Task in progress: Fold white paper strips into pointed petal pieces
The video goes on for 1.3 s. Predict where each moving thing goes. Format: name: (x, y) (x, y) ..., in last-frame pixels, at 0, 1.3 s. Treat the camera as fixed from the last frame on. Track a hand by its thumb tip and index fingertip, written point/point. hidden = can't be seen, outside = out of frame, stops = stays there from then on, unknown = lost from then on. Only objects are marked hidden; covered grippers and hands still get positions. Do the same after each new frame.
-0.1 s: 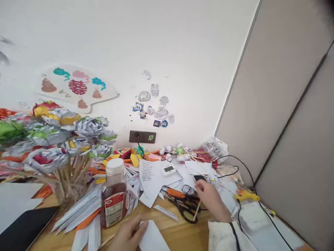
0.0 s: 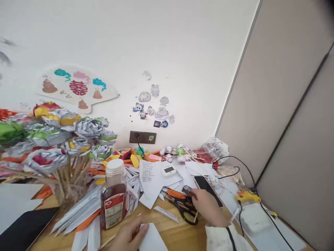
small red and white paper flower: (187, 190) (167, 202)
right hand: (194, 194)/(190, 195) (173, 197)/(170, 200)

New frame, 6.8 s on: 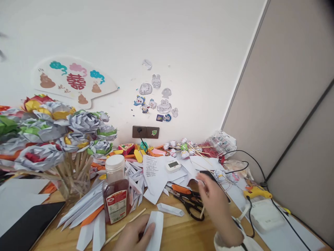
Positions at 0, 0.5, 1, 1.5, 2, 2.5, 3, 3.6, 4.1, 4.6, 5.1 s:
white paper strip: (154, 231) (154, 232) (153, 231) (150, 231) (151, 236) (149, 242) (150, 243) (150, 245) (153, 244) stops
left hand: (156, 222)/(151, 237) (156, 224)/(154, 225) (155, 222)/(158, 210) (152, 219)/(154, 210) (153, 218)/(156, 215) (152, 220)/(154, 215) (153, 222)/(157, 215) (155, 221)/(156, 222) (154, 220)/(155, 222) (156, 228)/(164, 217) (157, 215)/(158, 230)
right hand: (200, 185)/(197, 178) (221, 183)/(216, 179) (162, 213)/(157, 225) (155, 214)/(154, 220) (162, 207)/(157, 224) (159, 215)/(155, 225) (157, 218)/(156, 228) (155, 225)/(157, 227) (157, 223)/(157, 225) (158, 220)/(158, 224) (159, 223)/(159, 226)

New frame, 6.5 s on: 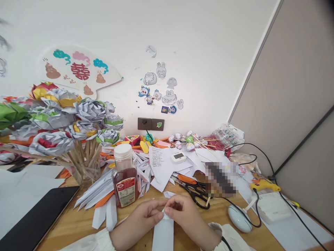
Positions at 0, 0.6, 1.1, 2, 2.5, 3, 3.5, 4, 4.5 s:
white paper strip: (163, 233) (162, 233) (162, 233) (160, 235) (158, 237) (158, 231) (160, 232) (161, 226) (166, 214)
left hand: (168, 217)/(175, 201) (168, 217)/(172, 197) (168, 214)/(175, 199) (170, 219)/(174, 204) (167, 221)/(171, 203) (166, 211)/(165, 202) (166, 212)/(167, 205) (164, 204)/(161, 207) (160, 199)/(154, 206)
right hand: (165, 209)/(165, 210) (166, 209)/(167, 211) (164, 211)/(165, 211) (165, 213)/(164, 213) (164, 212)/(164, 216) (167, 213)/(163, 212) (165, 214)/(164, 217) (170, 203)/(168, 205) (174, 217)/(168, 204)

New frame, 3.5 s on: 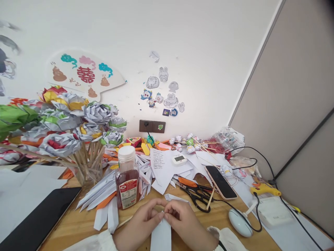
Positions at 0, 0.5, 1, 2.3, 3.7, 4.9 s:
white paper strip: (161, 234) (162, 227) (167, 215) (169, 211) (166, 216) (170, 215)
left hand: (167, 214)/(168, 207) (165, 206)/(162, 208) (161, 201)/(156, 208) (164, 204)/(162, 210) (165, 210)/(163, 216) (166, 211)/(165, 216)
right hand: (166, 216)/(165, 219) (171, 205)/(169, 207) (175, 219)/(169, 206) (177, 199)/(174, 203) (171, 209)/(169, 213) (178, 205)/(178, 210)

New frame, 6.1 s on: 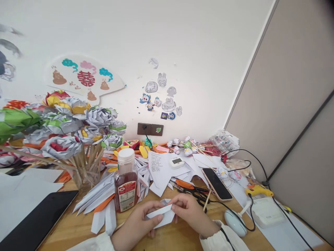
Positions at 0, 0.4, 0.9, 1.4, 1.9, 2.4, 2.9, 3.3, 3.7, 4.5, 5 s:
left hand: (166, 216)/(166, 210) (165, 209)/(164, 218) (163, 211)/(163, 220) (164, 211)/(162, 221) (165, 212)/(161, 223) (166, 212)/(162, 223) (166, 213)/(162, 224) (165, 213)/(162, 223) (166, 212)/(163, 222) (166, 212)/(163, 227) (165, 213)/(164, 225)
right hand: (171, 206)/(168, 207) (170, 206)/(167, 207) (169, 209)/(168, 215) (190, 186)/(187, 188) (229, 186)/(224, 186) (230, 188)/(224, 186) (230, 189)/(224, 188) (213, 183)/(205, 179) (174, 200)/(173, 209) (169, 207)/(169, 216) (169, 210)/(168, 216)

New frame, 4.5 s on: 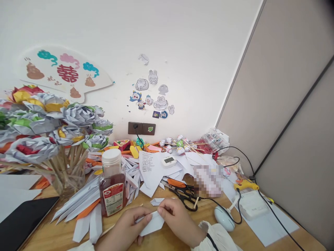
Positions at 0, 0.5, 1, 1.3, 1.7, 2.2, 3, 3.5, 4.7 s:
white paper strip: (152, 222) (152, 223) (152, 224) (149, 234) (151, 232) (155, 221) (156, 221) (156, 207) (152, 209)
left hand: (155, 214)/(153, 229) (155, 214)/(154, 227) (156, 215)/(154, 226) (155, 220)/(151, 233) (156, 221)/(152, 232) (156, 216)/(160, 222) (155, 222)/(159, 223) (153, 215)/(157, 213) (151, 207)/(152, 206)
right hand: (159, 208)/(159, 217) (159, 211)/(158, 217) (160, 211)/(160, 218) (157, 220)/(155, 224) (160, 217)/(160, 222) (165, 208)/(163, 215) (164, 202)/(163, 206) (166, 200)/(165, 195) (162, 209)/(158, 205)

